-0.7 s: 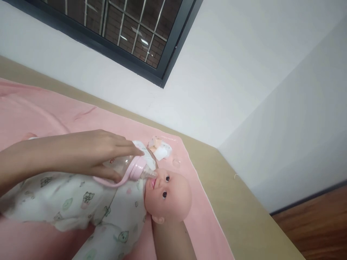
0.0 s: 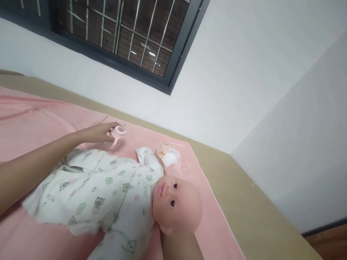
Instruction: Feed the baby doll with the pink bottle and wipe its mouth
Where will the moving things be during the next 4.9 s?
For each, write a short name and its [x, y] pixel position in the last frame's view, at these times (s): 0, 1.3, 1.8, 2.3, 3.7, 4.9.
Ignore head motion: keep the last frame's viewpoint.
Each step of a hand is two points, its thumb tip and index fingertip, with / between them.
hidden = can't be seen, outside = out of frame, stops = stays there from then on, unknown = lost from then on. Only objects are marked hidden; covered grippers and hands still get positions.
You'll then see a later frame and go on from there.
pink baby bottle: [115, 136] [126, 145] stops
baby doll in white printed onesie: [111, 194] hidden hidden [117, 201] [118, 195] [113, 202]
white wipe: [170, 158] [170, 158] [170, 158] [170, 158] [163, 158] [154, 188]
left hand: [115, 139]/[121, 130] [189, 176]/[184, 183] unknown

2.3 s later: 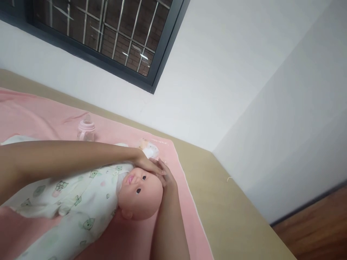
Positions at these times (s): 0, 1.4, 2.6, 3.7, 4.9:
baby doll in white printed onesie: [81, 189] [85, 184] [80, 193] [80, 193] [80, 196]
white wipe: [150, 151] [141, 153] [126, 178] [132, 170] [134, 174]
left hand: [167, 177]/[160, 189] [143, 158]/[143, 148] [124, 177]/[124, 182] [128, 168]/[133, 173] [130, 171]/[134, 180]
right hand: [158, 158]/[150, 160] [155, 157]/[144, 159] [154, 158]/[148, 154] [152, 157]/[148, 155] [151, 156]/[147, 155]

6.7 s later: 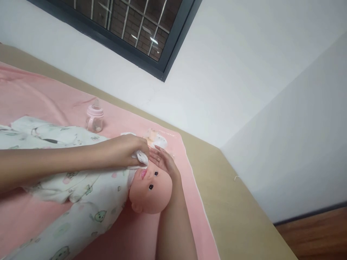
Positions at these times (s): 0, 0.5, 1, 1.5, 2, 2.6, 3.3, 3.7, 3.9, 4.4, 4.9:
white wipe: [141, 158] [142, 163] [143, 163] [139, 160] [134, 173] [135, 169] [141, 161] [143, 161] [144, 160] [142, 166] [142, 165]
left hand: [142, 163]/[145, 164] [145, 170]/[147, 171] [143, 167]/[149, 172] [145, 166]/[146, 167] [134, 177]/[139, 182] [133, 170]/[138, 176] [138, 163]/[145, 169] [139, 160]/[146, 167] [139, 159]/[148, 167] [144, 170]/[150, 177] [145, 169]/[149, 175]

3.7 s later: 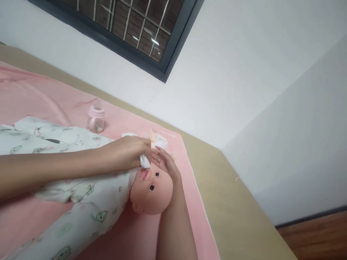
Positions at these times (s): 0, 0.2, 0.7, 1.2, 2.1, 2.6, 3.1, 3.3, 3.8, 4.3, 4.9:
baby doll in white printed onesie: [90, 181] [90, 180] [90, 181] [89, 180] [92, 168] stops
white wipe: [144, 162] [145, 160] [143, 166] [143, 166] [141, 144] [168, 141] [157, 133] stops
left hand: [140, 160]/[146, 168] [140, 160]/[149, 167] [145, 170]/[151, 178] [146, 170]/[150, 176] [126, 140]/[139, 126] [96, 109]/[101, 109] [93, 104]/[94, 102] [89, 103]/[92, 101] [84, 113]/[93, 99] [92, 121]/[100, 105] [93, 121]/[102, 112]
right hand: [161, 149]/[155, 147] [162, 149]/[155, 147] [161, 150]/[155, 147] [161, 150]/[154, 147] [149, 141]/[143, 148] [167, 138]/[167, 141] [154, 135]/[155, 133] [157, 138]/[156, 136] [172, 152]/[175, 147] [170, 157]/[177, 150] [169, 157]/[179, 152]

